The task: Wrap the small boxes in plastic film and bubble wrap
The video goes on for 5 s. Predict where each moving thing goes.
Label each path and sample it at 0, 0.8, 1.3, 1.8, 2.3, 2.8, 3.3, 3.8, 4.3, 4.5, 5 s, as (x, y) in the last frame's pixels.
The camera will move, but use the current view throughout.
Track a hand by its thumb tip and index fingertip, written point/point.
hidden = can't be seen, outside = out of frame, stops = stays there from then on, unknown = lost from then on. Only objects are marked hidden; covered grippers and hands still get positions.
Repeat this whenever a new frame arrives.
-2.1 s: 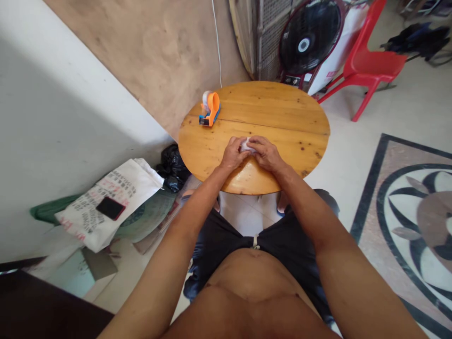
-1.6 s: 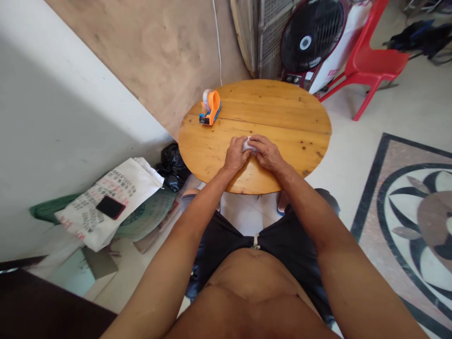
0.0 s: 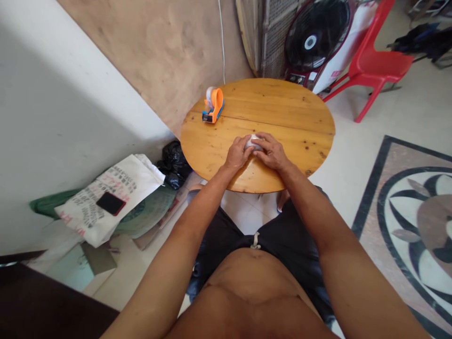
left hand: (253, 146)/(251, 136) (250, 148)/(252, 137) (251, 150)/(248, 132) (229, 134)/(231, 132) (250, 148)/(245, 130) (254, 150)/(255, 138) (254, 148)/(255, 141) (252, 147)/(255, 141) (253, 147)/(254, 144) (251, 146)/(254, 145) (253, 148)/(257, 143)
right hand: (253, 153)/(251, 142) (255, 148)/(249, 141) (252, 152)/(250, 139) (274, 135)/(273, 128) (255, 152)/(256, 135) (255, 146)/(254, 143) (257, 142)/(257, 145) (258, 139)/(259, 140) (257, 137)/(261, 141) stops

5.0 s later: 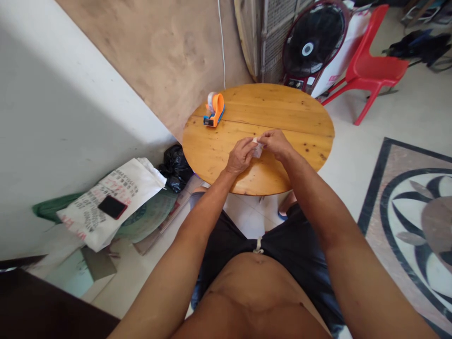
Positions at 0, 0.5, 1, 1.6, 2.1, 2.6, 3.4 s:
left hand: (254, 150)/(257, 145) (256, 152)/(258, 149) (257, 154)/(260, 149) (253, 146)/(253, 146) (256, 146)/(256, 142) (256, 144)/(257, 144) (258, 141)/(257, 142)

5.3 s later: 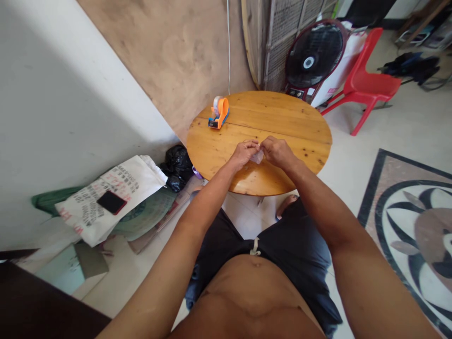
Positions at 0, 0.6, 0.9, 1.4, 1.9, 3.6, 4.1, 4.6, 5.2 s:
sheet of bubble wrap: (258, 155) (258, 156) (258, 156) (259, 157) (259, 157) (258, 148) (260, 145) (259, 146) (257, 148)
left hand: (261, 148)/(259, 149) (262, 148)/(261, 151) (262, 147)/(261, 151) (260, 149)/(261, 150) (260, 151)/(262, 150) (263, 154)/(253, 135) (258, 152)/(256, 145) (254, 150)/(252, 147) (242, 148)/(243, 150)
right hand: (262, 148)/(260, 149) (266, 145)/(262, 147) (263, 147)/(261, 140) (263, 149)/(260, 149) (262, 148)/(260, 149) (266, 132)/(265, 133) (263, 122)/(265, 127) (266, 120)/(266, 125) (264, 141)/(269, 136)

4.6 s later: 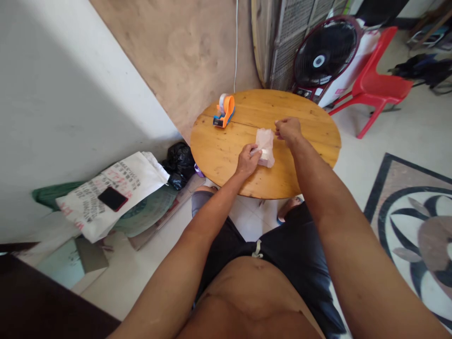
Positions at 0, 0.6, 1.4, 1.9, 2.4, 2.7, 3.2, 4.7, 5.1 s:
left hand: (260, 151)/(257, 148) (247, 149)/(248, 151) (254, 144)/(250, 145) (242, 143)/(244, 143) (255, 136)/(251, 141) (253, 134)/(249, 142) (245, 133)/(243, 137) (260, 131)/(262, 128) (257, 132)/(261, 131)
right hand: (273, 120)/(273, 125) (271, 142)/(276, 138) (266, 143)/(266, 143) (273, 143)/(270, 144) (262, 142)/(263, 142) (267, 138)/(267, 140) (279, 138)/(279, 138) (267, 131)/(267, 131) (268, 131)/(268, 131)

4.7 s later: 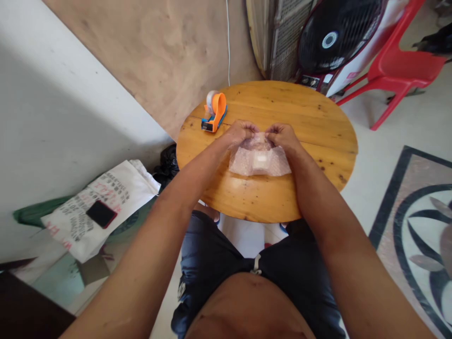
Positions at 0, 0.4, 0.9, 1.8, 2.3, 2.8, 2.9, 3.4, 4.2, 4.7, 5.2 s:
sheet of bubble wrap: (259, 158) (260, 159) (259, 171) stops
left hand: (256, 137)/(259, 132) (253, 138)/(258, 136) (258, 142)/(257, 137) (259, 141)/(259, 137) (260, 137)/(259, 137) (259, 140)/(260, 135) (260, 139)/(260, 129) (238, 158)/(239, 143) (233, 172)/(231, 154) (235, 178)/(238, 167) (230, 175)/(232, 165)
right hand: (265, 136)/(265, 135) (266, 136)/(266, 136) (268, 136)/(266, 136) (268, 136)/(266, 135) (268, 136)/(268, 134) (268, 135)/(268, 133) (269, 135)/(269, 132) (283, 134)/(285, 122) (270, 169)/(271, 155) (277, 154)/(278, 150) (283, 159)/(281, 154)

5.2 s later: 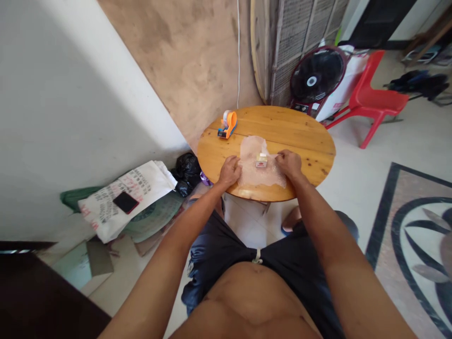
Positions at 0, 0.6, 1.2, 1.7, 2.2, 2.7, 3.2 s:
left hand: (239, 166)/(241, 160) (217, 144)/(215, 139) (219, 134)/(222, 134) (219, 134)/(221, 135) (216, 135)/(218, 137) (216, 137)/(218, 139) (215, 133)/(217, 136)
right hand: (279, 156)/(278, 154) (287, 146)/(288, 144) (240, 130)/(241, 125) (237, 123)/(235, 111) (231, 122)/(231, 117) (234, 122)/(237, 127) (236, 126)/(239, 131)

